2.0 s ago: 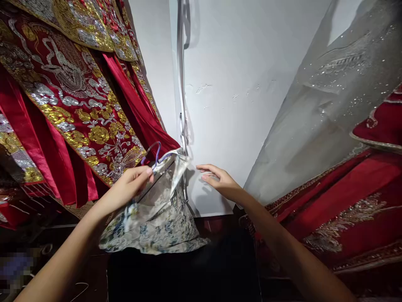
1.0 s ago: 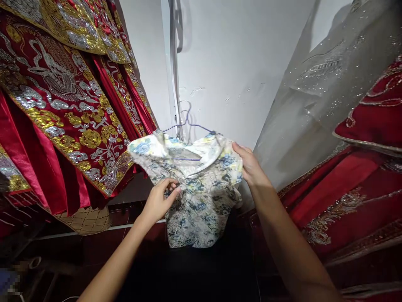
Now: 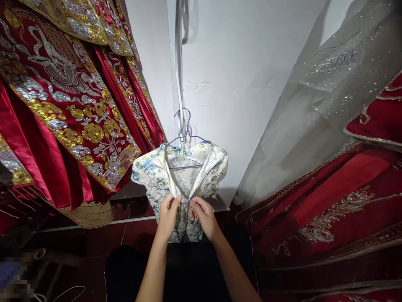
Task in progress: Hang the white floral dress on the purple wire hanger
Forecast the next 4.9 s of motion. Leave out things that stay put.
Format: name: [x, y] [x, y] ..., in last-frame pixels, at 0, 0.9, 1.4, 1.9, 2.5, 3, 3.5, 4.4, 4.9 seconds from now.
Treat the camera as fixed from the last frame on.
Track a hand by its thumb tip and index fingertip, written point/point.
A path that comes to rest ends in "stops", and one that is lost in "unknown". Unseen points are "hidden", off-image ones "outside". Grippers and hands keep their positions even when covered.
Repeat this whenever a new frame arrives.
white floral dress: [182, 186] [194, 181] [191, 183] [181, 180] [207, 174] [198, 214] [196, 217] [191, 196] [194, 190]
purple wire hanger: [187, 147] [187, 147] [187, 147] [187, 147] [187, 147] [187, 147] [187, 147] [201, 149] [192, 144]
left hand: [180, 196]/[182, 200] [193, 188]/[194, 180] [193, 154]/[194, 153] [139, 164]/[143, 165] [173, 200]/[177, 200] [187, 186]/[189, 186] [190, 223]/[187, 226] [161, 160]/[170, 151] [157, 150]/[160, 144]
right hand: [191, 201]/[191, 210] [196, 154]/[195, 161] [196, 154]/[196, 162] [186, 192]/[187, 202] [210, 188]/[210, 198] [211, 188]/[205, 195] [200, 176]/[195, 174] [209, 176]/[207, 175] [235, 162]/[233, 160]

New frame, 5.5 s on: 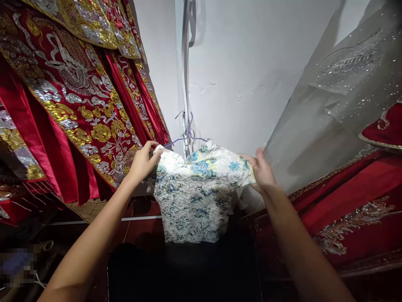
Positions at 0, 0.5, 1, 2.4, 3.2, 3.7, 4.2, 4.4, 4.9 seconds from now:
white floral dress: [196, 190] [196, 196] [170, 212] [190, 180] [193, 187] [195, 183] [203, 191] [191, 193] [165, 222]
purple wire hanger: [190, 143] [186, 155] [163, 182] [185, 147] stops
left hand: [162, 151]/[160, 145] [178, 153]/[184, 154] [161, 178]/[160, 185] [197, 195]/[194, 185] [192, 157]/[183, 150] [192, 174]/[183, 169] [175, 145]/[174, 151] [155, 152]/[161, 151] [162, 198]/[164, 193]
right hand: [244, 151]/[229, 157] [237, 184]/[229, 184] [208, 182]/[203, 177] [195, 204]/[191, 200] [203, 171]/[202, 160] [215, 137]/[212, 142] unknown

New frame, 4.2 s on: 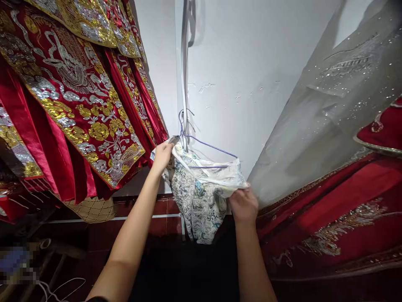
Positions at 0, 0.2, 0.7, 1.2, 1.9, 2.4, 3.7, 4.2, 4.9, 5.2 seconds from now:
white floral dress: [201, 191] [189, 193] [162, 222] [196, 223] [177, 198] [182, 196] [191, 191] [188, 206] [186, 189] [187, 178]
purple wire hanger: [192, 149] [192, 149] [192, 149] [192, 149] [192, 149] [192, 149] [185, 143] [160, 158] [209, 144] [184, 135]
left hand: [174, 145]/[173, 151] [153, 152]/[160, 151] [160, 198]/[162, 193] [179, 193]/[186, 189] [151, 193]/[144, 202] [149, 169]/[155, 164] [162, 151]/[161, 157] [167, 147]/[166, 155] unknown

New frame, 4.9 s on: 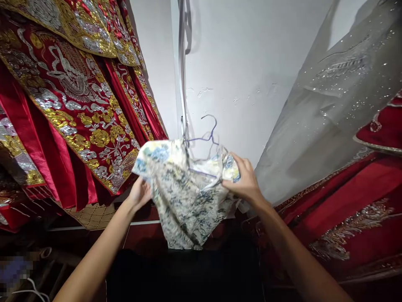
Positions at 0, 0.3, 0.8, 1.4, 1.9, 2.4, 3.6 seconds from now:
white floral dress: [187, 193] [188, 182] [177, 190] [179, 191] [188, 187] [190, 189] [198, 188]
purple wire hanger: [209, 147] [184, 139] [184, 152] stops
right hand: [222, 180]/[229, 153] [207, 167]/[210, 136] [187, 192]/[187, 201] [189, 201]/[189, 208] [188, 209]/[187, 217] [200, 152]/[198, 157] [199, 204]/[197, 211]

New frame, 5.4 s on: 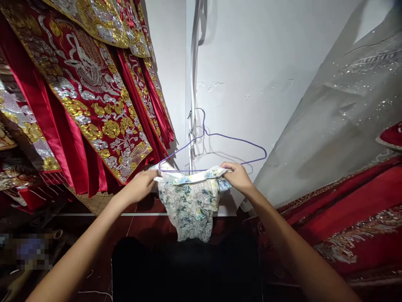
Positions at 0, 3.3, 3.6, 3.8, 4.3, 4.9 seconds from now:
white floral dress: [192, 201] [209, 188] [206, 185] [206, 178] [194, 198] [176, 213]
purple wire hanger: [207, 151] [208, 135] [196, 134] [199, 124] [174, 155] [168, 186]
right hand: [223, 173]/[220, 175] [276, 153]/[267, 153] [261, 143]/[254, 146] [267, 134]/[255, 135] [231, 217]/[218, 190] [210, 187]/[207, 192]

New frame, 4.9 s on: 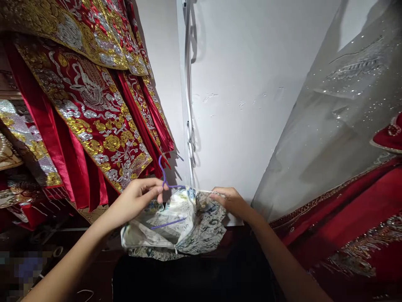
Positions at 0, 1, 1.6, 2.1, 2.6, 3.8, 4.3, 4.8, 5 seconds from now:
white floral dress: [176, 225] [201, 195] [196, 194] [191, 195] [195, 191] hidden [198, 220] [203, 214] [192, 210]
purple wire hanger: [166, 197] [190, 158] stops
left hand: [164, 188]/[167, 195] [196, 210]/[199, 218] [192, 163]/[182, 157] [191, 166]/[186, 163] [190, 167]/[180, 167] unknown
right hand: [210, 195]/[208, 201] [233, 186]/[239, 177] [200, 213]/[199, 212] [202, 163]/[195, 154] [190, 160]/[187, 161] [214, 203]/[209, 203] [196, 193]/[194, 205] [221, 177]/[210, 167] [208, 170]/[200, 163]

